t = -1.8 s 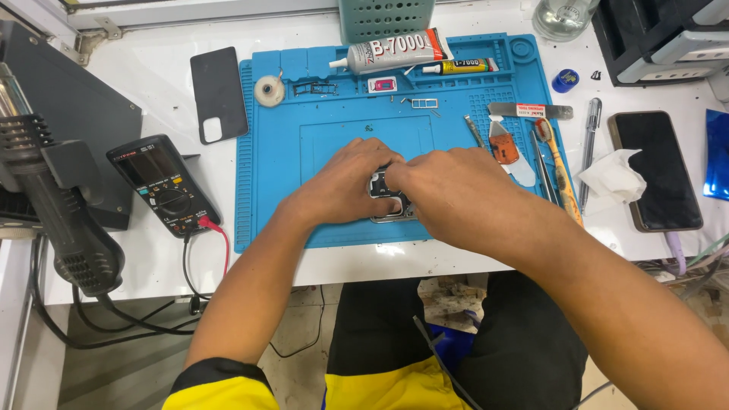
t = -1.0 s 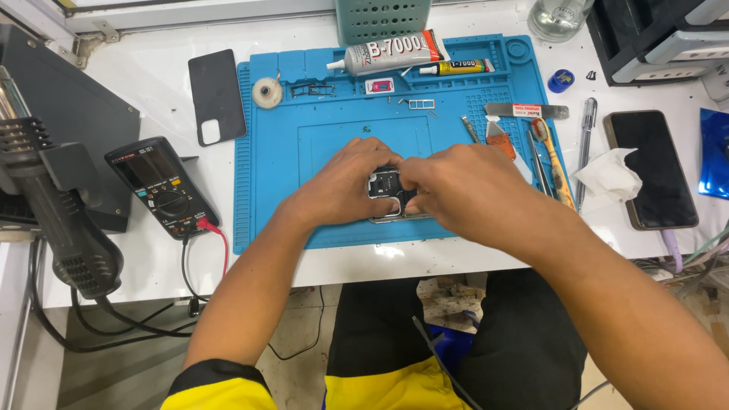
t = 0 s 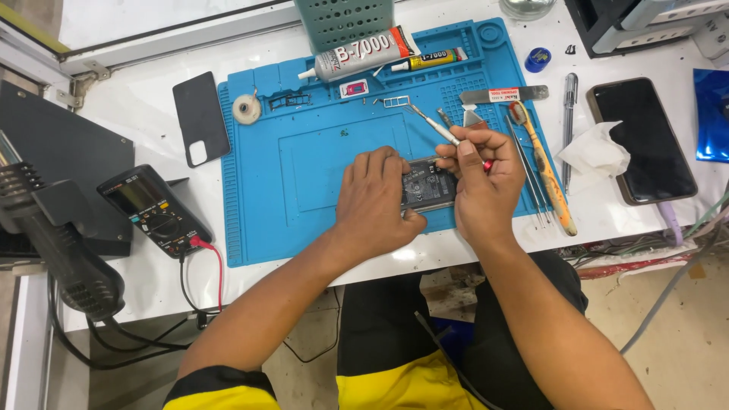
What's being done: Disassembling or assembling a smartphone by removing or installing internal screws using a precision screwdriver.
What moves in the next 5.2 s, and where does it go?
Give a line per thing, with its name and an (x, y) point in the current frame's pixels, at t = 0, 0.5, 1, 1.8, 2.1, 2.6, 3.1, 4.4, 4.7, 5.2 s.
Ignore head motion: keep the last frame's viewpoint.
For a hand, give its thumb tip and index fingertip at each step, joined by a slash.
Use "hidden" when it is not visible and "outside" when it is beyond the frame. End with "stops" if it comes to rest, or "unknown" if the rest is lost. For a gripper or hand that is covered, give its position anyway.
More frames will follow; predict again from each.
silver precision screwdriver with red cap: (449, 136) (446, 142) (447, 142) (445, 141) (446, 142) (446, 142) (444, 144) (440, 150) (432, 157) (438, 168)
left hand: (406, 214)/(406, 174) (406, 215)/(406, 172) (396, 215)/(403, 172) (402, 219)/(402, 218) (390, 224)/(389, 223) (380, 185)/(384, 170) (374, 168)/(372, 173) (302, 364)/(305, 371) (286, 382)/(293, 381) (346, 349)/(342, 365)
right hand: (466, 142)/(468, 139) (463, 147)/(465, 143) (463, 148)/(467, 143) (463, 147)/(467, 142) (463, 147)/(467, 142) (463, 148)/(467, 143) (461, 149)/(465, 145) (459, 155)/(459, 149) (452, 157)/(472, 143) (461, 153)/(481, 142)

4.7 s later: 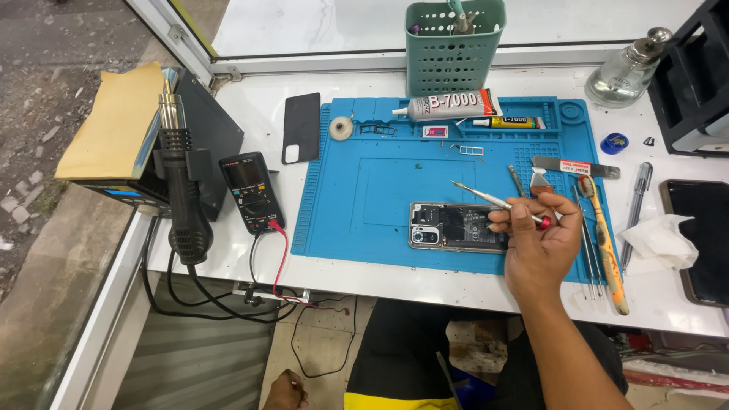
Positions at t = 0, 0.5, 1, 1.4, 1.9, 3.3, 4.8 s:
silver precision screwdriver with red cap: (501, 203) (504, 214) (507, 217) (513, 214) (523, 206) (517, 202) (500, 220)
left hand: (296, 383)/(302, 385) (372, 359)/(365, 373) (480, 243)/(479, 210) (488, 230)/(498, 242) (484, 229)/(503, 198) (461, 216)/(466, 215) (441, 222)/(445, 227)
right hand: (521, 206)/(541, 199) (530, 205)/(550, 201) (531, 206)/(552, 196) (536, 200)/(553, 189) (516, 206)/(581, 182) (507, 200)/(571, 173) (492, 220)/(546, 193)

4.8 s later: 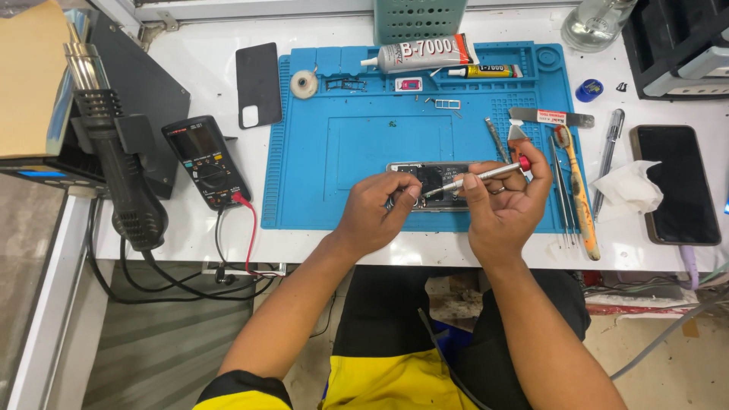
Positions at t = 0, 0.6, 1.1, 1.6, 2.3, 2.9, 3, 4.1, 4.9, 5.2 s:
silver precision screwdriver with red cap: (478, 178) (476, 178) (471, 174) (463, 153) (472, 161) (470, 162) (470, 163) (462, 167) (432, 175) (430, 174)
left hand: (418, 184)/(421, 189) (410, 187)/(415, 191) (399, 174)/(410, 181) (398, 175)/(405, 179) (406, 175)/(413, 177) (407, 175)/(415, 179) (407, 175)/(415, 178) (404, 176)/(413, 179) (374, 164)/(383, 159) (376, 165)/(384, 159)
right hand: (470, 178)/(524, 146) (470, 175)/(520, 144) (464, 173)/(515, 142) (460, 150)/(510, 117) (471, 160)/(524, 129) (467, 161)/(520, 129) (467, 161)/(520, 130) (457, 167)/(511, 134) (426, 182)/(457, 147) (424, 181)/(454, 146)

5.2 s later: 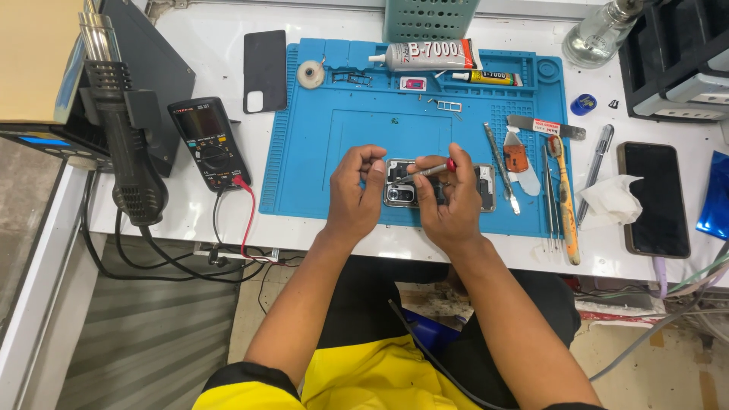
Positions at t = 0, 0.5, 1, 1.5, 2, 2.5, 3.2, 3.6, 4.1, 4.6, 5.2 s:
silver precision screwdriver with red cap: (427, 172) (409, 163) (401, 149) (403, 152) (400, 152) (399, 149) (398, 153) (393, 154) (401, 152) (401, 153) (448, 155)
left hand: (377, 160)/(385, 154) (374, 158)/(382, 153) (374, 159)/(384, 155) (378, 161)/(387, 157) (374, 159)/(386, 160) (375, 160)/(386, 163) (375, 158)/(389, 168) (374, 158)/(387, 171) (373, 156)/(388, 167) (374, 157)/(387, 169) (402, 175)/(409, 170)
right hand: (421, 179)/(452, 147) (407, 172)/(418, 134) (403, 147)/(396, 115) (406, 152)/(409, 116) (384, 157)/(395, 126) (391, 156)/(393, 120) (393, 163)/(392, 126) (391, 164)/(384, 129) (393, 163)/(396, 129) (392, 168)/(397, 128) (444, 161)/(485, 117)

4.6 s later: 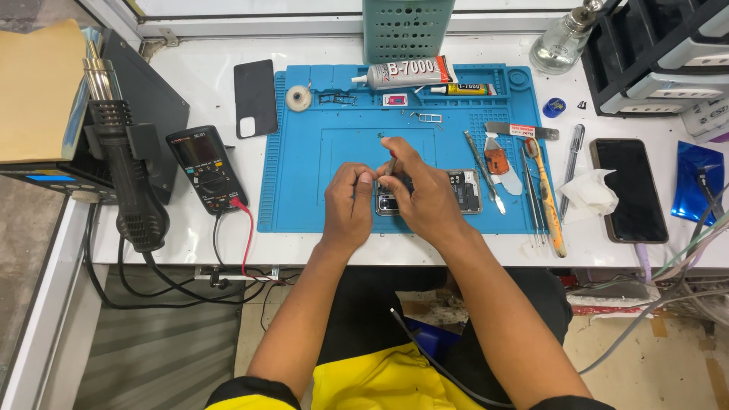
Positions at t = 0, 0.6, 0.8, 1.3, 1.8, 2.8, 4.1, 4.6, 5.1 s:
silver precision screwdriver with red cap: (390, 163) (433, 162) (435, 162) (444, 161) (442, 163) (436, 170) (440, 170) (428, 184) (415, 189)
left hand: (364, 169)/(377, 180) (392, 184)/(398, 178) (397, 188)/(399, 182) (391, 180)/(396, 186) (388, 177)/(395, 192) (386, 177)/(390, 195) (384, 174)/(395, 182) (361, 168)/(375, 171) (361, 168)/(375, 173)
right hand: (382, 178)/(383, 140) (430, 168)/(463, 124) (431, 169)/(467, 125) (444, 165)/(484, 127) (438, 168)/(480, 130) (429, 178)/(467, 141) (433, 177)/(479, 143) (418, 191)/(451, 153) (409, 197)/(434, 158)

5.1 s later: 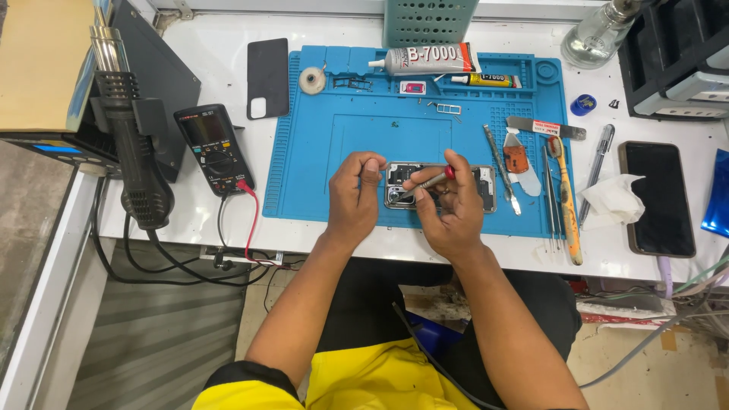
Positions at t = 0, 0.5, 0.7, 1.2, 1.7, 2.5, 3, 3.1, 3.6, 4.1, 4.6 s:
silver precision screwdriver with red cap: (426, 184) (417, 185) (404, 183) (397, 179) (407, 169) (405, 166) (402, 170) (405, 171) (414, 168) (447, 156) (450, 158)
left hand: (371, 159)/(385, 164) (370, 159)/(385, 164) (370, 159)/(385, 164) (370, 159)/(385, 164) (371, 159)/(385, 166) (372, 157)/(386, 164) (369, 157)/(383, 165) (370, 158)/(384, 165) (374, 158)/(387, 161) (412, 185)/(409, 175) (408, 181)/(407, 178)
right hand: (419, 192)/(448, 153) (413, 194)/(427, 157) (402, 193)/(402, 156) (389, 190)/(390, 157) (392, 177)/(399, 141) (391, 172)/(396, 139) (395, 180)/(389, 148) (397, 182)/(394, 147) (404, 183)/(411, 139) (441, 159)/(480, 118) (441, 158)/(482, 119)

